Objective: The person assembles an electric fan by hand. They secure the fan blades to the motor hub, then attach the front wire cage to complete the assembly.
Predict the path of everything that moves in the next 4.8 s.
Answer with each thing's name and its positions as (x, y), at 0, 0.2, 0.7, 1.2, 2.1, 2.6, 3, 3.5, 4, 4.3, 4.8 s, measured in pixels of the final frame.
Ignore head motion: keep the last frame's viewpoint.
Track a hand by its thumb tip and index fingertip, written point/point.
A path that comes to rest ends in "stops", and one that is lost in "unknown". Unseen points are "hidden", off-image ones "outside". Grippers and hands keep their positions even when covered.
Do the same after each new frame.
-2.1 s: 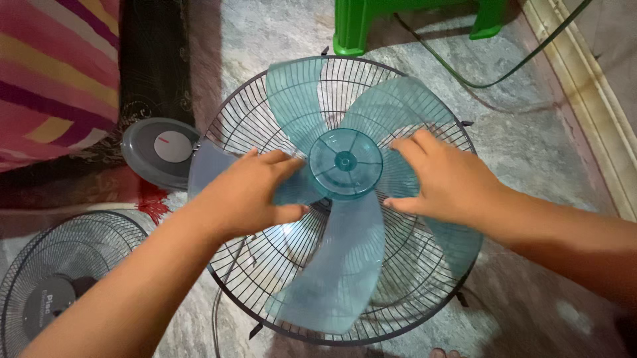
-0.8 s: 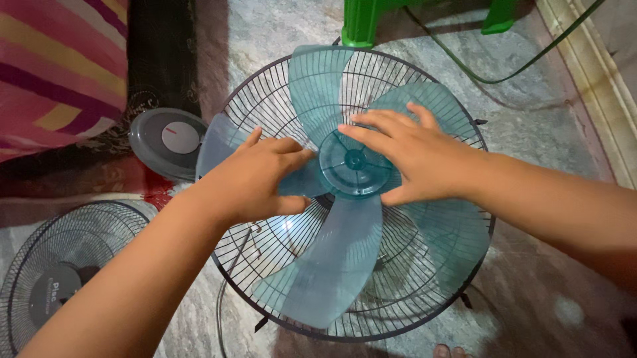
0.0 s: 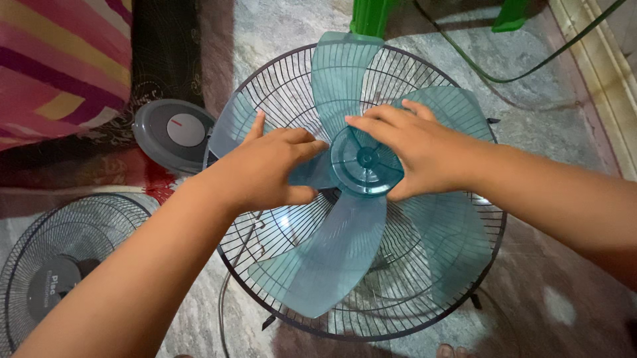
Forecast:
left hand: (309, 198)/(325, 144) (310, 199)/(324, 146) (317, 210)/(319, 157) (327, 215)/(317, 163) (344, 227)/(320, 179) (340, 226)/(320, 181) (336, 223)/(321, 173) (334, 222)/(321, 175) (331, 219)/(320, 170) (319, 212)/(314, 162) (310, 214)/(307, 158)
right hand: (389, 201)/(344, 120) (389, 202)/(348, 119) (405, 206)/(387, 127) (409, 196)/(401, 130) (417, 187)/(394, 130) (414, 192)/(396, 132) (414, 194)/(399, 135) (412, 199)/(399, 139) (410, 205)/(398, 139) (404, 212)/(401, 146) (400, 210)/(395, 145)

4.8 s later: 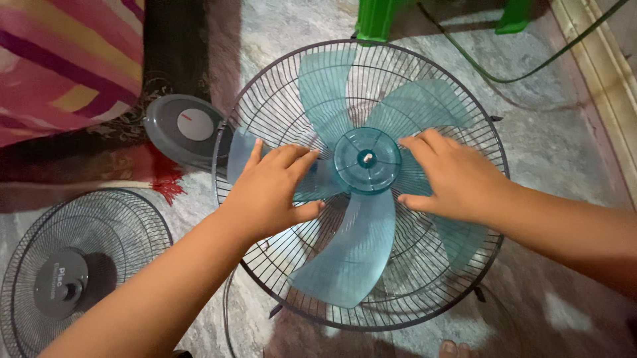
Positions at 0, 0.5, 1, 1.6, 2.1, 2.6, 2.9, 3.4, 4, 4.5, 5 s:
translucent teal fan blade: (367, 159) (369, 164) (363, 172) stops
left hand: (316, 208)/(314, 153) (303, 210)/(304, 161) (268, 227)/(265, 178) (210, 250)/(195, 190) (170, 273)/(138, 209) (148, 281)/(90, 224) (136, 278)/(77, 232) (117, 282)/(53, 254) (83, 301)/(22, 290) (95, 306)/(56, 291) (96, 298)/(70, 285)
right hand: (405, 205)/(401, 141) (386, 202)/(385, 143) (342, 222)/(339, 166) (282, 243)/(271, 188) (225, 257)/(208, 200) (163, 268)/(131, 210) (144, 269)/(104, 216) (121, 278)/(85, 232) (103, 285)/(75, 251) (103, 291)/(75, 271) (96, 293)/(78, 273)

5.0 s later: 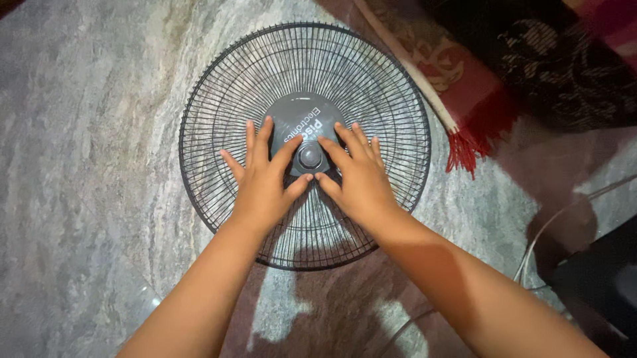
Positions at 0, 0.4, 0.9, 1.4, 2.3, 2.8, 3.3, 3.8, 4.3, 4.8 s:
gray plastic blade lock cap: (311, 157) (311, 153) (326, 149) (377, 159) (584, 259) outside outside outside outside outside
left hand: (311, 181)/(300, 140) (311, 178)/(301, 136) (327, 171)/(312, 128) (364, 176)/(350, 126) (487, 245)/(505, 175) (555, 306)/(589, 233) (598, 343)/outside outside outside outside
right hand: (318, 177)/(320, 139) (316, 175)/(319, 138) (333, 168)/(337, 130) (370, 173)/(380, 129) (498, 242)/(534, 193) (571, 306)/(622, 257) (620, 350)/outside outside outside outside

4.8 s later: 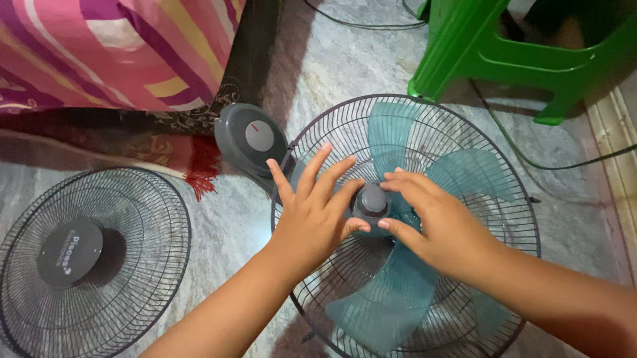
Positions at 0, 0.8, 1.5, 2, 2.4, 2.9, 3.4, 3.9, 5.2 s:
translucent teal fan blade: (410, 207) (410, 207) (410, 207) (434, 185) stops
gray plastic blade lock cap: (371, 202) (449, 180) (447, 179) (442, 177) (443, 178) stops
left hand: (367, 231)/(359, 185) (437, 207)/(442, 157) (427, 216)/(433, 160) (418, 216)/(416, 154) (423, 216)/(419, 153) stops
right hand: (386, 227)/(383, 189) (454, 208)/(446, 156) (457, 194)/(450, 162) (453, 189)/(440, 162) (456, 190)/(441, 166) (458, 190)/(444, 162) (459, 192)/(442, 165) (456, 184)/(444, 157) (456, 194)/(445, 170)

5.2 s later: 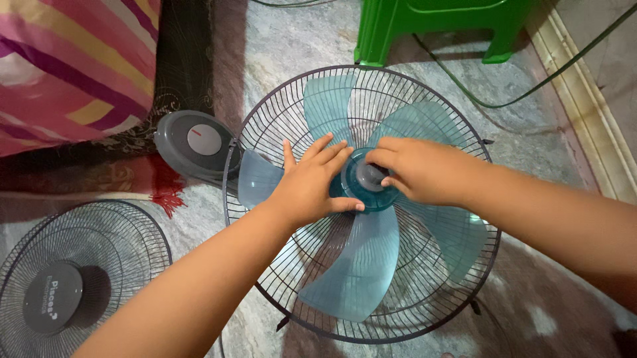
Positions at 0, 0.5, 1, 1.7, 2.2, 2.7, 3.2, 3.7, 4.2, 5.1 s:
right hand: (384, 189)/(369, 166) (383, 191)/(378, 169) (375, 198)/(392, 164) (382, 192)/(377, 165) (368, 189)/(395, 166) (382, 191)/(377, 167) (360, 181)/(391, 158) (383, 185)/(368, 163) (373, 191)/(394, 160) (371, 186)/(384, 161)

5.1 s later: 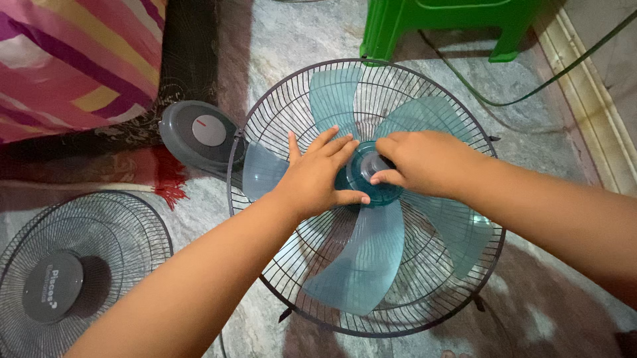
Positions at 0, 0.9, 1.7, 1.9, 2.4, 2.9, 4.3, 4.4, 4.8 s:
right hand: (377, 185)/(390, 160) (387, 186)/(377, 159) (393, 184)/(374, 158) (393, 186)/(364, 160) (392, 184)/(371, 158) (380, 184)/(389, 159) (382, 185)/(391, 158) (384, 184)/(390, 159) (380, 190)/(378, 150)

